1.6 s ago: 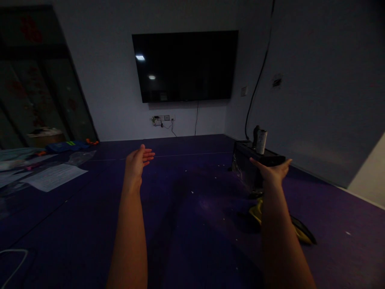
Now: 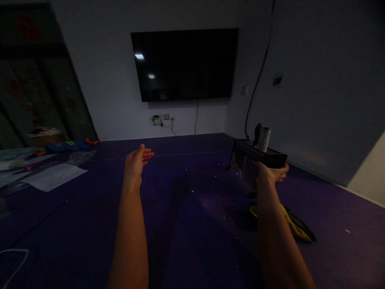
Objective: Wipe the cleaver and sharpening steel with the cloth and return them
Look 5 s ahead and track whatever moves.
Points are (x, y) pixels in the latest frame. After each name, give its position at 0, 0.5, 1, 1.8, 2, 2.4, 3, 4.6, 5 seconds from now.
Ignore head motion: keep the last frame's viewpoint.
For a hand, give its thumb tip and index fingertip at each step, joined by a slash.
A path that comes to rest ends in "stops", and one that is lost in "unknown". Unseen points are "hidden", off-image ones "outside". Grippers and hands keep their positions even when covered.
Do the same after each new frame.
black knife holder with sharpening steel: (256, 165) (221, 151) (169, 171) (141, 170) (141, 170) (140, 174) stops
steel cleaver: (264, 140) (238, 127) (187, 142) (149, 141) (147, 141) (148, 141) (148, 141) (148, 141) (145, 136)
yellow and gray cloth: (289, 222) (289, 222) (289, 222) (289, 222) (289, 222) (289, 222) (282, 223) (217, 221) (219, 221)
left hand: (144, 141)/(151, 152) (162, 146)/(161, 147) (145, 155)/(147, 152) (129, 162)/(116, 165) (129, 162)/(116, 166) (133, 161)/(109, 162) (139, 144)/(146, 149) (152, 140)/(151, 141) (149, 119)/(148, 122)
right hand: (254, 162)/(283, 164) (230, 153)/(246, 139) (186, 168)/(191, 151) (216, 151)/(220, 148) (216, 151)/(220, 148) (239, 148)/(237, 148) (263, 204)/(275, 202) (205, 193)/(205, 196) (207, 193)/(206, 196)

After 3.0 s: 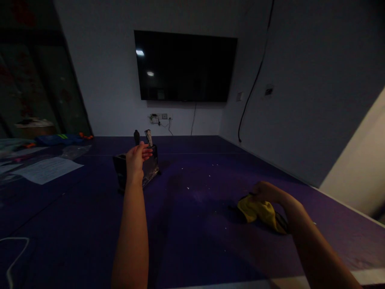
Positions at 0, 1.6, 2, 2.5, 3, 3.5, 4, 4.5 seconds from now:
steel cleaver: (149, 139) (148, 139) (146, 134) (180, 149) (197, 187) (201, 177) (185, 179) (185, 179)
yellow and gray cloth: (262, 213) (210, 211) (211, 211) (215, 208) (209, 204) (217, 197) (216, 195) (201, 191)
left hand: (143, 141)/(148, 146) (153, 138)/(151, 139) (151, 118)/(150, 121) (189, 161)/(194, 152) (209, 229)/(218, 224) (207, 209)/(204, 210) (202, 206)/(195, 210) (201, 204)/(193, 216)
right hand: (249, 200)/(259, 198) (200, 189)/(199, 192) (201, 189)/(200, 192) (209, 179)/(202, 185) (203, 188)/(203, 187) (207, 183)/(209, 177) (211, 182)/(214, 177) (202, 195)/(191, 189)

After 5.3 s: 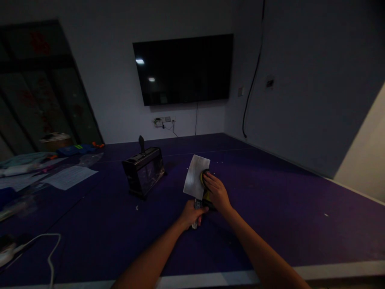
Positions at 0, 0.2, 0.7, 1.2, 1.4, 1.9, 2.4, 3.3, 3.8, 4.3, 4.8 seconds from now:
steel cleaver: (196, 179) (195, 178) (192, 177) (200, 179) (204, 181) (206, 183) (207, 183) (207, 182) (202, 181) (198, 178) (208, 181)
yellow and gray cloth: (207, 189) (203, 188) (208, 194) (207, 190) (214, 189) (220, 185) (224, 177) (231, 188) (232, 195) (225, 197) (234, 195)
left hand: (210, 208)/(203, 214) (209, 206)/(202, 215) (204, 205)/(199, 216) (211, 210)/(203, 216) (212, 214)/(203, 220) (213, 216)/(203, 222) (213, 216)/(203, 222) (212, 215)/(204, 221) (211, 212)/(204, 216) (206, 208)/(201, 217) (214, 215)/(203, 221)
right hand: (210, 188)/(199, 182) (207, 195)/(196, 190) (202, 201)/(189, 197) (213, 192)/(200, 184) (219, 187)/(208, 176) (223, 182)/(217, 169) (225, 180)/(223, 168) (225, 178)/(220, 168) (210, 185)/(202, 177) (199, 198)/(189, 193) (208, 188)/(200, 182)

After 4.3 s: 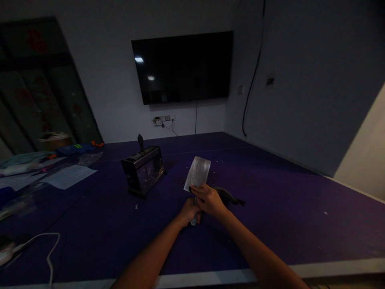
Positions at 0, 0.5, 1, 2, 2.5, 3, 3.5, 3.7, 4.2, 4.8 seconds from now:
steel cleaver: (197, 177) (208, 180) (211, 185) (202, 177) (209, 177) (211, 186) (216, 190) (215, 190) (209, 181) (209, 177)
yellow and gray cloth: (225, 196) (234, 194) (238, 191) (229, 196) (231, 195) (238, 194) (249, 197) (248, 197) (237, 195) (230, 196)
left hand: (206, 206)/(200, 216) (214, 214)/(203, 220) (214, 219)/(205, 222) (210, 207)/(202, 217) (214, 213)/(204, 219) (213, 219)/(207, 220) (214, 222)/(207, 221) (213, 221)/(208, 221) (213, 216)/(205, 220) (212, 214)/(204, 219)
right hand: (199, 197)/(189, 192) (208, 186)/(200, 181) (229, 176)/(223, 168) (201, 196)/(190, 193) (201, 192)/(192, 190) (220, 178)/(212, 173) (233, 175)/(227, 168) (230, 176)/(224, 169) (209, 186)/(201, 180) (201, 195)/(191, 192)

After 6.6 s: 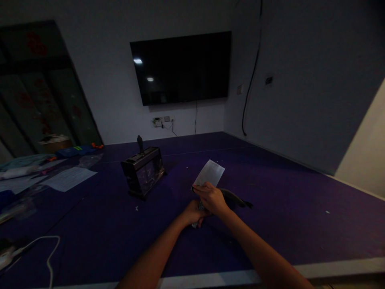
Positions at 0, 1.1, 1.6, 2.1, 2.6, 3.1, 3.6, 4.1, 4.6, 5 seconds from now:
steel cleaver: (209, 177) (213, 189) (212, 187) (211, 178) (200, 177) (207, 183) (214, 187) (181, 174) (185, 169) (195, 171)
yellow and gray cloth: (231, 197) (245, 197) (245, 197) (233, 197) (230, 197) (242, 196) (251, 200) (237, 198) (243, 197) (238, 198)
left hand: (214, 214)/(204, 220) (214, 221)/(208, 221) (214, 220)/(208, 221) (215, 216)/(205, 220) (210, 206)/(202, 216) (214, 215)/(205, 217) (215, 221)/(208, 221) (189, 188)/(192, 199) (184, 187)/(180, 191) (189, 191)/(182, 192)
right hand: (201, 195)/(191, 192) (228, 175)/(221, 168) (225, 178)/(219, 170) (203, 191)/(194, 188) (202, 195)/(192, 193) (220, 180)/(213, 174) (232, 176)/(226, 168) (208, 189)/(199, 185) (215, 182)/(209, 178) (207, 181)/(205, 186)

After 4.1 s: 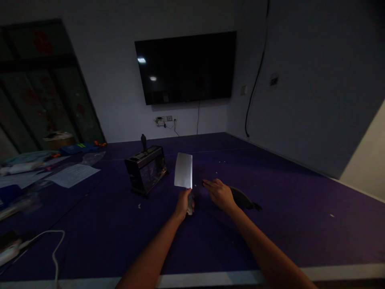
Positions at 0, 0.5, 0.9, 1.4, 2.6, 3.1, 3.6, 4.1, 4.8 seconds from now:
steel cleaver: (183, 173) (188, 168) (198, 170) (204, 175) (199, 176) (190, 174) (202, 178) (210, 182) (203, 179)
yellow and gray cloth: (240, 198) (246, 198) (241, 198) (226, 200) (236, 196) (233, 197) (241, 194) (245, 193) (241, 195)
left hand: (192, 188)/(194, 198) (187, 186)/(183, 190) (191, 191)/(184, 191) (203, 195)/(197, 198) (200, 195)/(195, 204) (195, 192)/(191, 200) (201, 198)/(194, 206) (204, 203)/(197, 209) (202, 199)/(196, 206)
right hand: (210, 189)/(201, 185) (218, 182)/(212, 178) (210, 181)/(208, 186) (210, 182)/(214, 187) (212, 186)/(202, 180) (207, 193)/(197, 190) (217, 184)/(208, 180) (230, 178)/(221, 170) (216, 186)/(204, 181)

